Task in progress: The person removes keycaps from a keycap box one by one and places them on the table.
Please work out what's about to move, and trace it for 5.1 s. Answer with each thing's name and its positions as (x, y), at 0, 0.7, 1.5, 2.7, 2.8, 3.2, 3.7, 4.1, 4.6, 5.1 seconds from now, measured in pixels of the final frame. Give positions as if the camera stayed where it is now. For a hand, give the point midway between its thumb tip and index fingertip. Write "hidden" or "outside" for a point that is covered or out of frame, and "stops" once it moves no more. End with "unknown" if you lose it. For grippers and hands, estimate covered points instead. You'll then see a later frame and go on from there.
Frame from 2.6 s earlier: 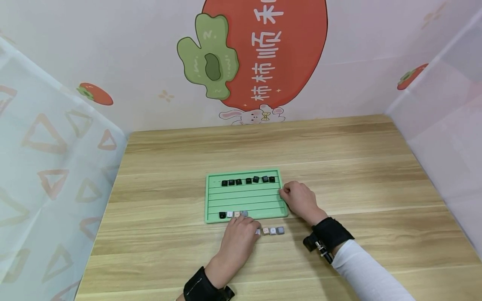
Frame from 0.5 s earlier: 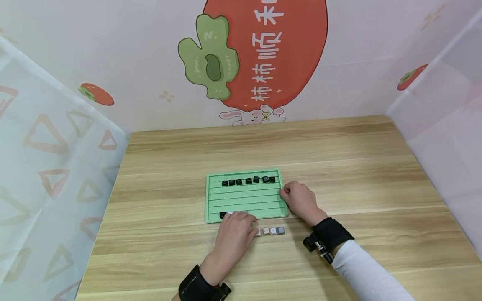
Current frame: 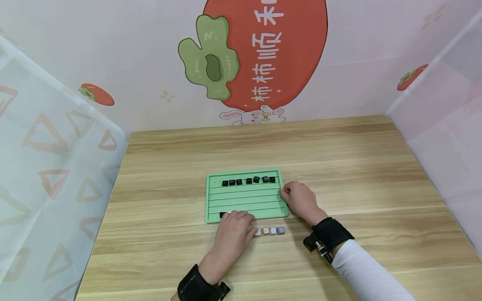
left hand: (253, 226) (249, 224) (243, 219) (243, 216) stops

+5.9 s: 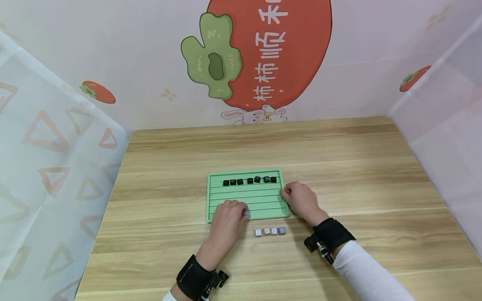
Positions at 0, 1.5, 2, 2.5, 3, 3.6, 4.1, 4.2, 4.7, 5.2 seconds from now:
gray keycap: (246, 213) (245, 219) (245, 221) (244, 226) (246, 229) (248, 232) stops
left hand: (245, 217) (244, 223) (244, 225) (243, 229) (244, 231) (247, 234) stops

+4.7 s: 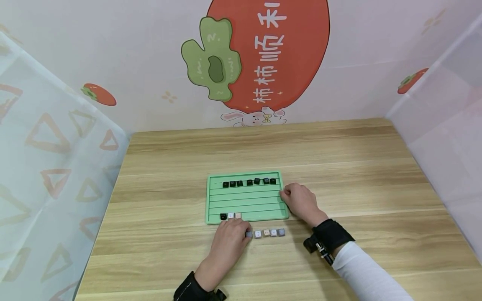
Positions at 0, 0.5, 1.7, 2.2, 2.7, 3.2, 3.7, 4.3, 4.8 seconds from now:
left hand: (246, 237) (249, 236) (242, 223) (238, 220) stops

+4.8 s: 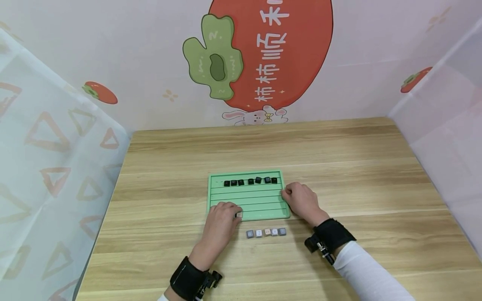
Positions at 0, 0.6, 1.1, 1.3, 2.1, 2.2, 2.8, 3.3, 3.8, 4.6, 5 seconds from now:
beige keycap: (240, 215) (240, 214) (240, 214) (240, 214) (238, 216) (238, 217) (239, 222) (239, 226) (241, 232) stops
left hand: (238, 217) (238, 215) (239, 215) (239, 215) (237, 218) (237, 219) (238, 224) (238, 228) (240, 234) (241, 237) (242, 238)

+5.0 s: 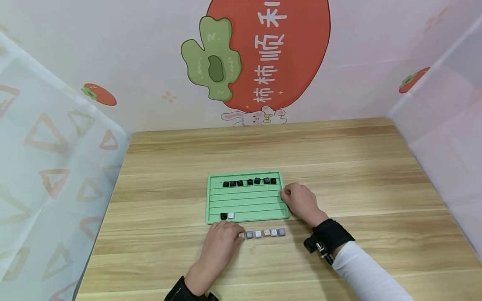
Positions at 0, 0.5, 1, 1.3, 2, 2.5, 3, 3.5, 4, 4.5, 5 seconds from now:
left hand: (241, 238) (241, 238) (242, 236) (239, 232) (236, 228) (231, 222) (229, 217) stops

